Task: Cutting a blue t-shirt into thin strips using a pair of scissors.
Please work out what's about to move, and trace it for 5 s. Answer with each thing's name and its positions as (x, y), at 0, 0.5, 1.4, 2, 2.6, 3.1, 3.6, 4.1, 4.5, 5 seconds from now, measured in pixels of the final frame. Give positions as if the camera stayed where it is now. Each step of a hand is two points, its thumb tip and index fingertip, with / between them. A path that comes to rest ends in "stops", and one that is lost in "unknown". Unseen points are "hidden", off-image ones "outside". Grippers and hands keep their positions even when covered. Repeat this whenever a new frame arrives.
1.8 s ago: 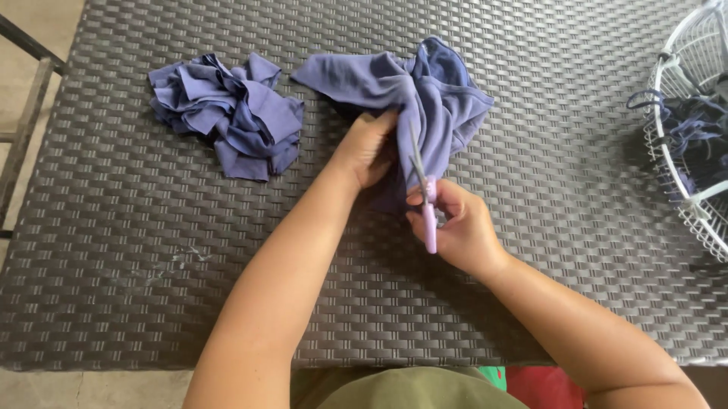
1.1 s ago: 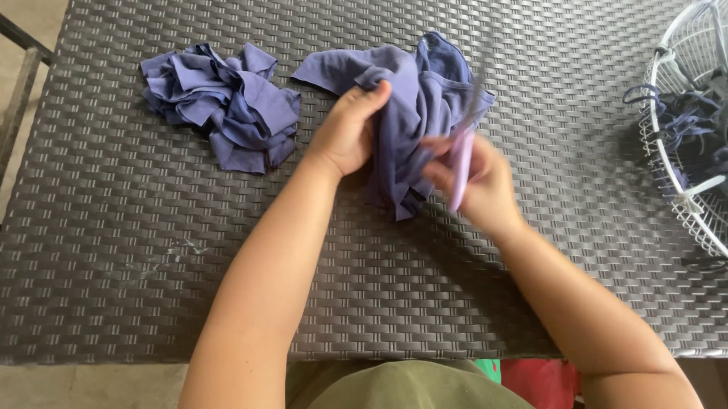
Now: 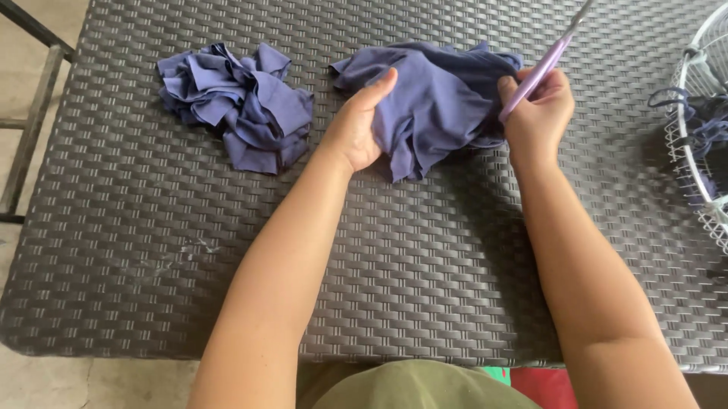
scissors with lilac handles: (557, 48) (486, 97) (450, 172) (452, 163) (456, 161) (449, 169) (452, 170) (444, 183) (444, 184) (448, 178)
blue t-shirt: (432, 100) (448, 86) (454, 98) (463, 95) (461, 96) (459, 99) (451, 97) (436, 92) (441, 90) (443, 95)
left hand: (377, 64)/(413, 67) (395, 80)/(411, 68) (401, 114)/(408, 56) (415, 122)/(427, 61) (419, 135)/(433, 69) (382, 60)/(427, 85) (381, 82)/(394, 58) (343, 56)/(391, 56) (349, 47)/(408, 48) (395, 113)/(420, 77)
right hand: (499, 78)/(519, 77) (490, 134)/(459, 157) (460, 198)/(445, 227) (457, 193)/(447, 221) (456, 193)/(453, 219) (452, 204)/(454, 228) (453, 209)/(457, 230) (449, 222)/(458, 243) (447, 221)/(455, 242) (452, 213)/(450, 233)

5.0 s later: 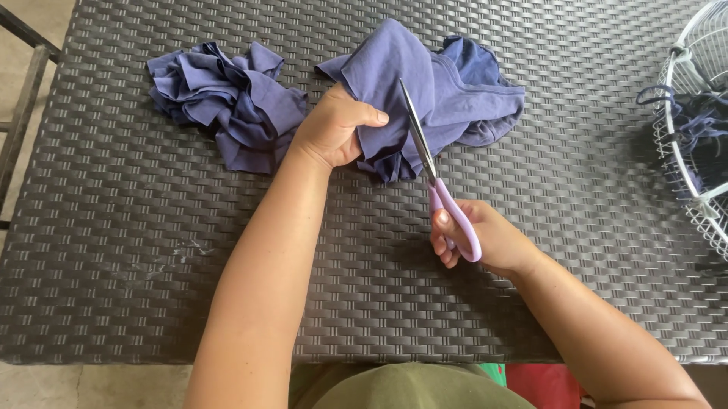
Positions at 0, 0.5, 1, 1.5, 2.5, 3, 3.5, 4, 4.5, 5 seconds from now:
scissors with lilac handles: (432, 177) (437, 169) (434, 162) (429, 170) (434, 172) (426, 202) (419, 196) (418, 190) (418, 189) (421, 180)
blue t-shirt: (425, 95) (427, 97) (434, 101) (432, 101) (428, 97) (411, 106) (402, 98) (405, 97) (407, 95) (413, 96)
left hand: (378, 114)/(403, 78) (388, 122)/(410, 79) (400, 136)/(424, 94) (353, 57)/(381, 57) (314, 27)/(366, 12) (332, 78)/(360, 78) (307, 46)/(354, 29) (322, 43)/(374, 32) (313, 47)/(367, 33) (329, 48)/(384, 41)
right hand: (437, 213)/(436, 232) (445, 202)/(442, 228) (438, 196)/(435, 218) (431, 208)/(436, 229) (438, 209)/(440, 229) (436, 241)/(442, 254) (431, 227)/(433, 254) (426, 221)/(424, 248) (424, 222)/(425, 250) (427, 214)/(422, 241)

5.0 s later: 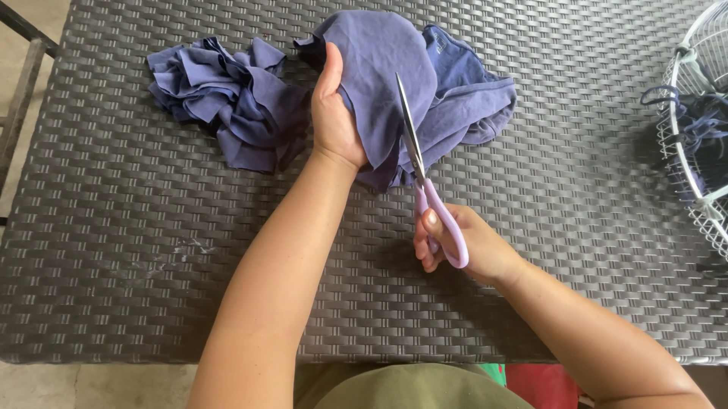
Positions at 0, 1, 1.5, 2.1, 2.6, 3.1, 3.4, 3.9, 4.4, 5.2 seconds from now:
scissors with lilac handles: (421, 178) (429, 168) (435, 158) (412, 183) (406, 193) (415, 183) (418, 175) (418, 171) (413, 156) (419, 156)
blue t-shirt: (414, 93) (423, 93) (432, 97) (428, 108) (408, 106) (401, 96) (412, 97) (410, 96) (422, 98) (425, 104)
left hand: (329, 43)/(385, 36) (355, 49)/(414, 50) (375, 60)/(436, 64) (349, 53)/(364, 27) (350, 78)/(366, 58) (314, 60)/(357, 47) (335, 66)/(378, 52) (335, 63)/(385, 50) (344, 71)/(388, 63) (390, 84)/(388, 55)
right hand: (426, 213)/(422, 239) (435, 200)/(424, 226) (439, 189)/(431, 218) (413, 221)/(422, 237) (411, 231)/(421, 247) (418, 221)/(423, 238) (420, 211)/(419, 228) (424, 206)/(424, 232) (416, 192)/(420, 216) (421, 193)/(420, 211)

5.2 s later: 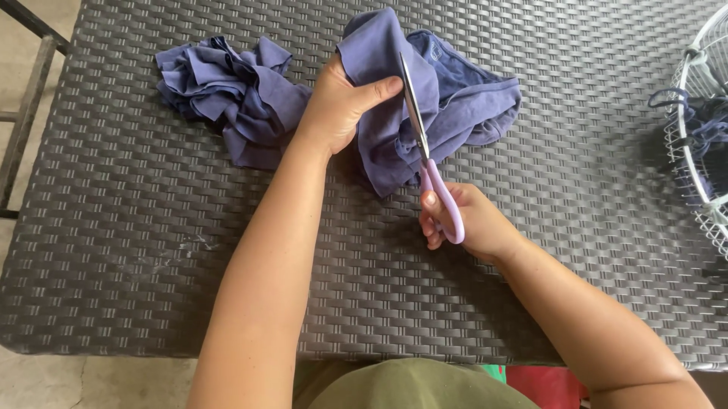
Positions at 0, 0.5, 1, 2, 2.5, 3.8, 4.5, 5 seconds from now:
cut strip of blue fabric: hidden hidden hidden hidden hidden hidden (375, 91) (386, 111)
left hand: (398, 84)/(397, 55) (409, 104)/(408, 68) (412, 104)/(407, 60) (375, 100)/(388, 38) (383, 108)/(387, 41) (359, 55)/(378, 52) (364, 53)/(387, 54) (392, 80)/(409, 71)

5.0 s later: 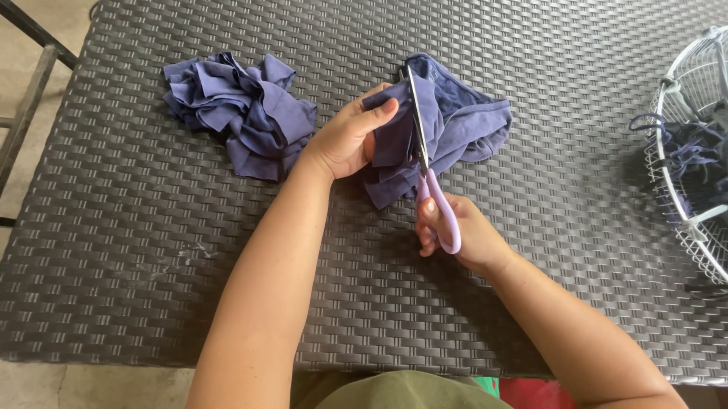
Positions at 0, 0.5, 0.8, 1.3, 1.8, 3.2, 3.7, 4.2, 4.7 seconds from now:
scissors with lilac handles: (424, 167) (427, 162) (429, 157) (492, 134) (523, 117) (487, 118) (482, 128) (566, 99) (464, 152)
blue t-shirt: (444, 125) (446, 126) (444, 121) (438, 125) (442, 125) (409, 96) (415, 92) (422, 105) (436, 110)
cut strip of blue fabric: (389, 132) (391, 148) (386, 156) (368, 135) (299, 71) stops
left hand: (394, 103)/(410, 94) (403, 117)/(422, 112) (408, 127)/(412, 130) (355, 146)/(365, 111) (409, 162)/(400, 124) (443, 169)/(426, 165) (395, 109)/(385, 95) (414, 123)/(407, 121) (409, 157)/(406, 153)
right hand: (426, 202)/(422, 223) (423, 197)/(424, 221) (423, 191)/(422, 213) (459, 163)/(450, 163) (476, 153)/(492, 145) (451, 160)/(460, 139) (440, 173)/(472, 144) (532, 144)/(554, 126) (457, 205)/(459, 191)

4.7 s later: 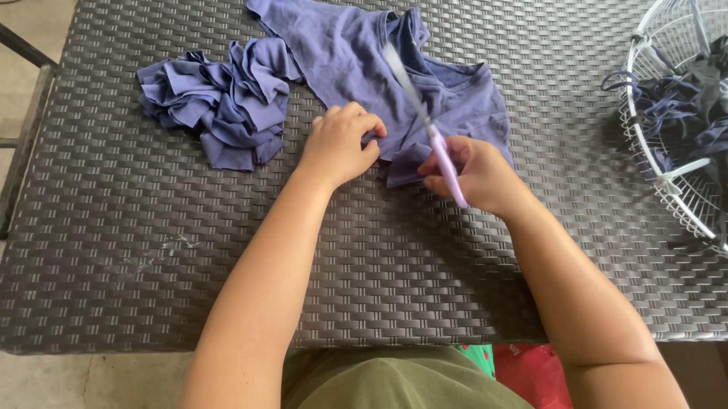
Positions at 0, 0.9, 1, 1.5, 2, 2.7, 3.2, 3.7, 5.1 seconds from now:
scissors with lilac handles: (430, 127) (437, 109) (440, 102) (404, 130) (414, 140) (441, 116) (402, 140) (412, 128) (505, 107)
blue t-shirt: (398, 89) (399, 50) (400, 55) (396, 69) (397, 73) (392, 80) (396, 84) (385, 75) (385, 86)
left hand: (378, 138)/(375, 135) (387, 82)/(355, 84) (383, 105)/(358, 104) (401, 138)/(389, 136) (396, 129)/(403, 135) (354, 85)/(408, 96) (374, 107)/(414, 114) (387, 117)/(423, 128) (398, 141)/(415, 106)
right hand: (428, 181)/(429, 166) (451, 139)/(453, 123) (450, 134)/(455, 123) (409, 159)/(419, 135) (419, 153)/(430, 146) (416, 157)/(425, 148) (392, 177)/(406, 164) (397, 169)/(409, 163) (431, 150)/(455, 133)

